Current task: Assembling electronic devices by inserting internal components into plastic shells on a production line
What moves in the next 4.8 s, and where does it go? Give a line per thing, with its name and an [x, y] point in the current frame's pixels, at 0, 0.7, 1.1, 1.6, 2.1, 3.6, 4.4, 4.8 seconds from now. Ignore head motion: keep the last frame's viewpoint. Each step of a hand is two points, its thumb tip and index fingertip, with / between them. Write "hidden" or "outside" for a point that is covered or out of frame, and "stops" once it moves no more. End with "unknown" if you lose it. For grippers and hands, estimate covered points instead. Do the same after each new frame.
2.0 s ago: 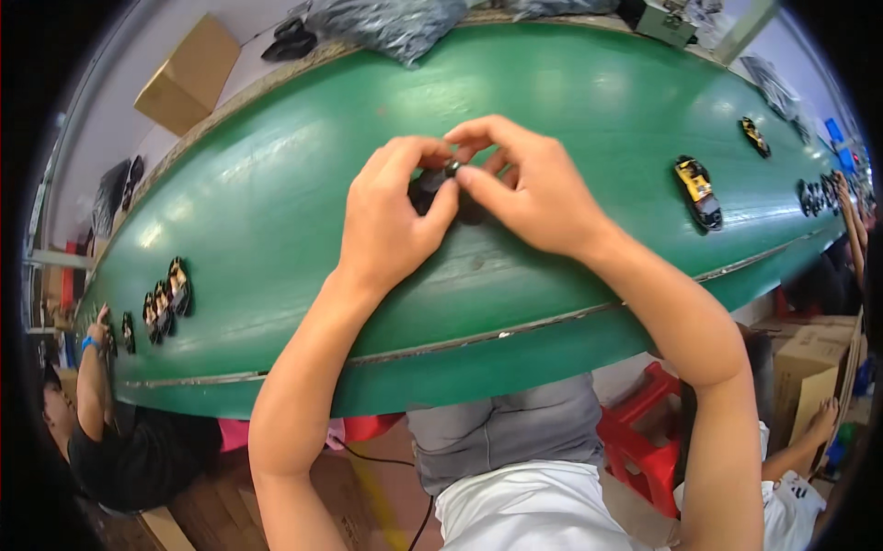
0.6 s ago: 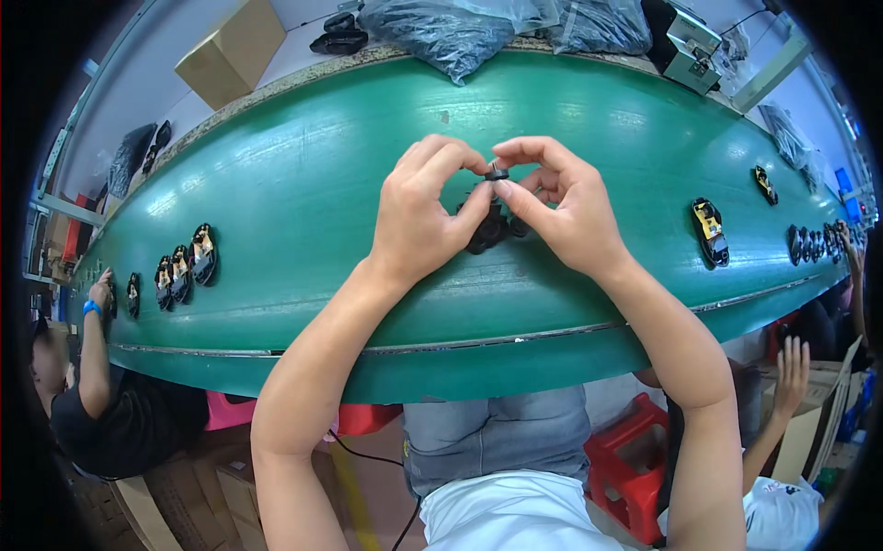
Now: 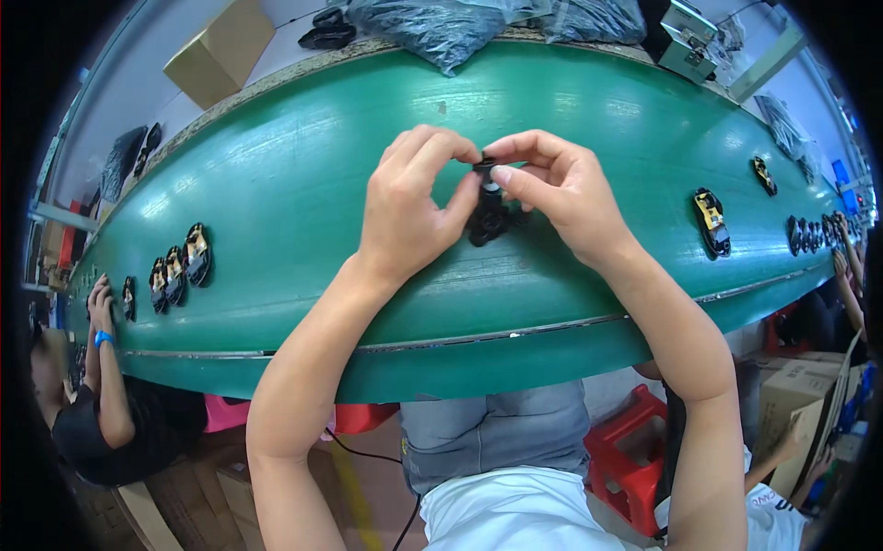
small black scroll wheel: [486, 165] [467, 172] [462, 169] hidden hidden hidden hidden hidden
left hand: [466, 177]/[464, 161] [458, 180]/[456, 165] [451, 178]/[448, 163] [491, 218]/[494, 207] [514, 274]/[537, 259] [534, 282]/[550, 259] [555, 229]/[532, 146] [547, 201]/[515, 137]
right hand: [493, 174]/[484, 159] [482, 174]/[477, 167] [481, 174]/[475, 166] [493, 163]/[488, 155] [589, 120]/[584, 110] [714, 108]/[717, 97] [573, 154]/[574, 138] [525, 152]/[514, 129]

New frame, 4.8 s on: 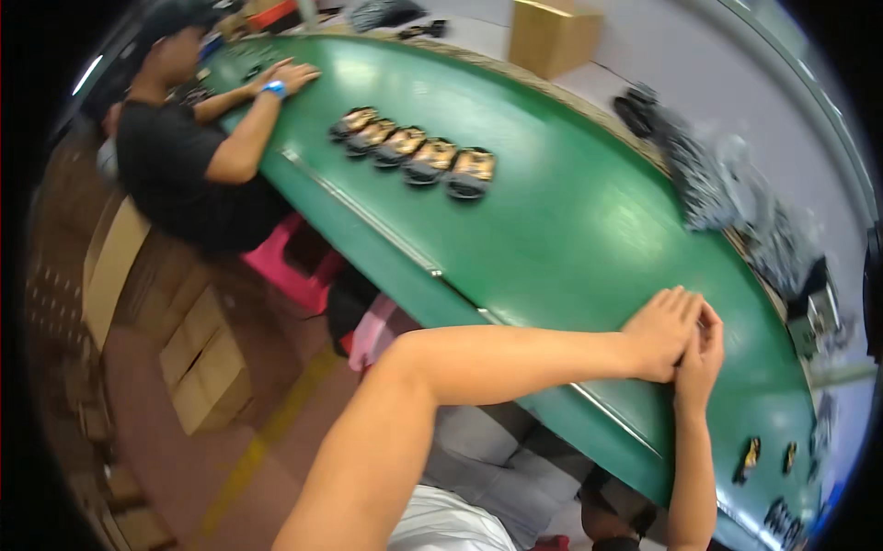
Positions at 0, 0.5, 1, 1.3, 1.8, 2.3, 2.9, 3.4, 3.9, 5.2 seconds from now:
left hand: [679, 364]/[698, 312] [679, 353]/[692, 311] [679, 369]/[692, 341] [679, 363]/[692, 341] [676, 363]/[689, 342] [676, 362]/[689, 343] [680, 360]/[692, 351] [680, 358]/[695, 350] [681, 373]/[694, 356] [649, 327]/[668, 297]
right hand: [694, 325]/[699, 304] [693, 343]/[704, 311] [694, 366]/[704, 340] [693, 362]/[703, 338] [698, 365]/[702, 347] [691, 364]/[697, 352] [701, 362]/[704, 351] [702, 364]/[706, 351] [712, 359]/[716, 349] [653, 310]/[676, 287]

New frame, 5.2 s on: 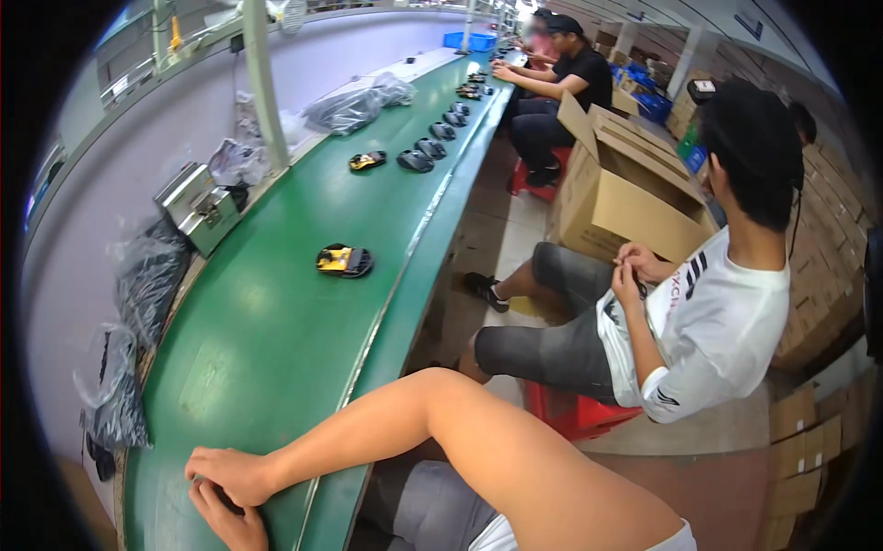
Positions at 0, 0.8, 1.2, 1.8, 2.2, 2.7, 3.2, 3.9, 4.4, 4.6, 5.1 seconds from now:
open black mouse base with circuit board: outside outside outside outside [214, 517] [213, 511] [220, 514] [225, 537] outside stops
left hand: [239, 488]/[210, 474] [230, 506]/[210, 492] outside outside/[172, 546] [260, 523]/[177, 494] [249, 515]/[185, 495] [253, 520]/[191, 491] outside/[206, 513] outside/[215, 535] outside/[215, 535] outside/[221, 534]
right hand: [224, 489]/[198, 474] [237, 488]/[221, 478] [235, 456]/[223, 453] [232, 445]/[220, 440] [210, 484]/[193, 465] [233, 524]/[219, 509] [233, 516]/[216, 513] [231, 529]/[221, 534] [254, 541]/[243, 550] [253, 538]/[243, 547] [202, 484]/[193, 486]

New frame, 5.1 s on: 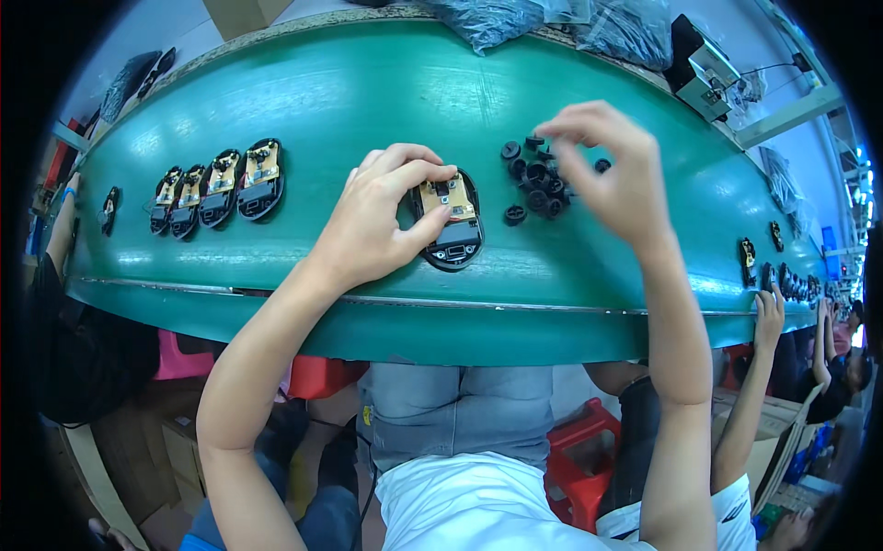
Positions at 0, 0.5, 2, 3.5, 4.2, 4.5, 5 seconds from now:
open black mouse base with circuit board: [447, 218] [449, 217] [469, 215] [466, 219] [480, 221] [478, 225] [463, 216]
small black scroll wheel: [534, 142] [527, 137] [445, 183] [458, 183] [476, 181] [473, 189] [460, 178]
left hand: [437, 212]/[445, 174] [441, 212]/[450, 173] [485, 205]/[460, 174] [471, 211]/[454, 176] [480, 210]/[461, 178] [478, 217]/[458, 184] [453, 225]/[442, 190]
right hand: [555, 151]/[543, 136] [527, 143]/[530, 132] [489, 179]/[481, 157] [479, 188]/[482, 169] [490, 193]/[490, 178] [490, 198]/[479, 176] [478, 197]/[473, 179]

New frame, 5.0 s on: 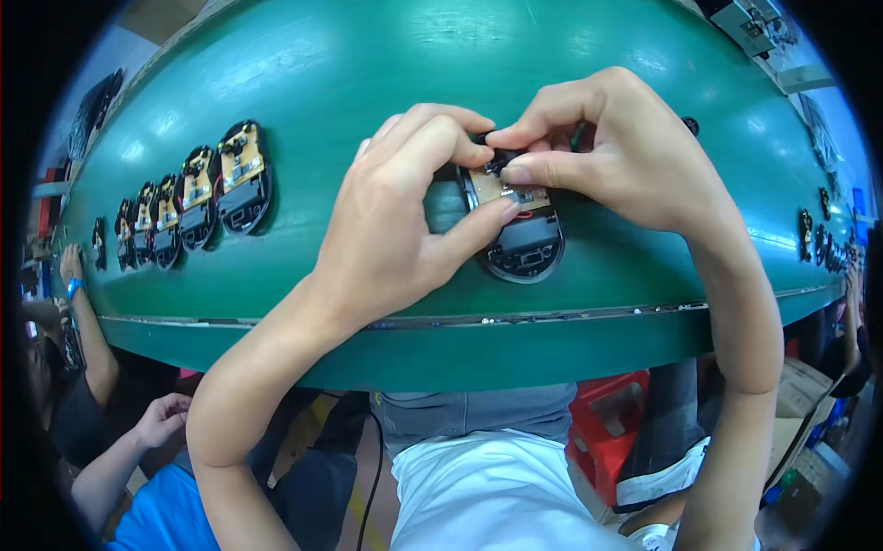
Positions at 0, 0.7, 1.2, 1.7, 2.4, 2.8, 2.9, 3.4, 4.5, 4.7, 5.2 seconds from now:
open black mouse base with circuit board: [512, 211] [518, 222] [515, 244] [527, 244] [497, 275] stops
open black mouse base with circuit board: [243, 178] [243, 178] [243, 178] [243, 178] [243, 178] [269, 158] [295, 164] [408, 192] [425, 213] [427, 216] [429, 222]
open black mouse base with circuit board: [199, 197] [199, 197] [199, 197] [199, 197] [199, 197] [212, 193] [217, 192] [212, 204] stops
small black scroll wheel: [502, 154] [509, 162] [509, 197] [526, 191] [504, 177] stops
small black scroll wheel: hidden hidden hidden hidden [627, 185] [644, 179] [644, 181] [466, 104] [403, 154] [410, 159] [424, 163]
left hand: [492, 205]/[473, 162] [486, 166]/[475, 148] [502, 174]/[486, 152] [493, 169]/[483, 150] [396, 137]/[388, 82] [266, 207]/[239, 173] [296, 215]/[267, 180] [369, 166]/[353, 121] [397, 171]/[378, 144] [400, 171]/[382, 144] [405, 172]/[388, 146]
right hand: [522, 168]/[511, 141] [527, 175]/[516, 138] [536, 180]/[530, 148] [540, 178]/[532, 148] [654, 197]/[660, 167] [642, 193]/[649, 180] [646, 190]/[650, 178] [461, 129]/[463, 79] [423, 158]/[406, 124] [431, 171]/[406, 136] [443, 174]/[428, 136]

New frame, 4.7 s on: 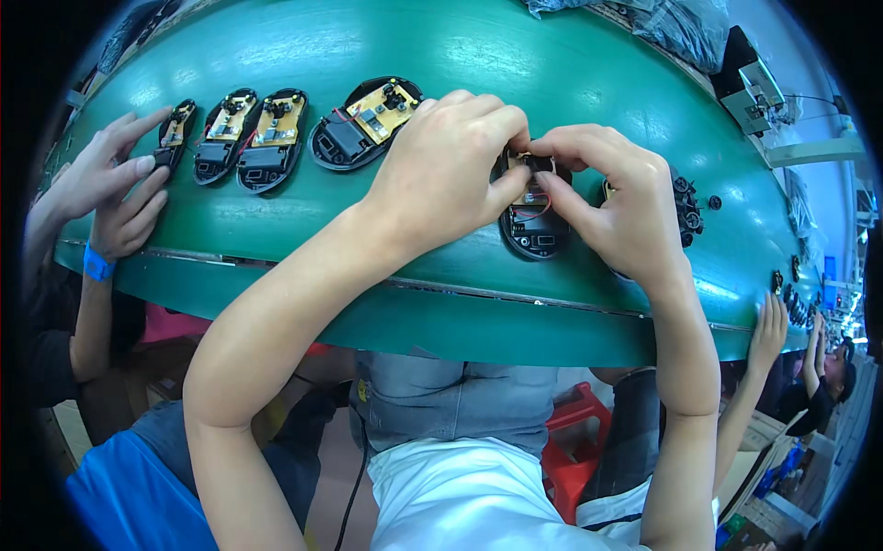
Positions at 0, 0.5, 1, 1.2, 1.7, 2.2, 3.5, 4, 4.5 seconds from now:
open black mouse base with circuit board: [533, 207] [537, 210] [545, 214] [547, 218] [550, 221] [541, 216] [542, 217] [562, 222] [562, 222]
open black mouse base with circuit board: [364, 124] [364, 124] [364, 124] [364, 124] [364, 124] [364, 124] [364, 124] [364, 124] [401, 120]
small black scroll wheel: [538, 163] [546, 168] [555, 171] [556, 172] [556, 176] [546, 173] [552, 177] [574, 183] [574, 183]
small black scroll wheel: hidden hidden hidden hidden hidden hidden [695, 195] [689, 183] [685, 175]
left hand: [516, 169]/[510, 145] [522, 171]/[519, 148] [529, 172]/[526, 151] [530, 175]/[526, 154] [532, 181]/[528, 159] [527, 176]/[519, 157] [523, 175]/[520, 156] [520, 141]/[533, 106] [428, 140]/[424, 91]
right hand: [549, 175]/[542, 146] [555, 180]/[555, 152] [563, 186]/[564, 160] [568, 186]/[571, 162] [570, 186]/[567, 168] [562, 182]/[562, 160] [565, 243]/[562, 225] [692, 195]/[697, 168] [677, 184]/[682, 174]

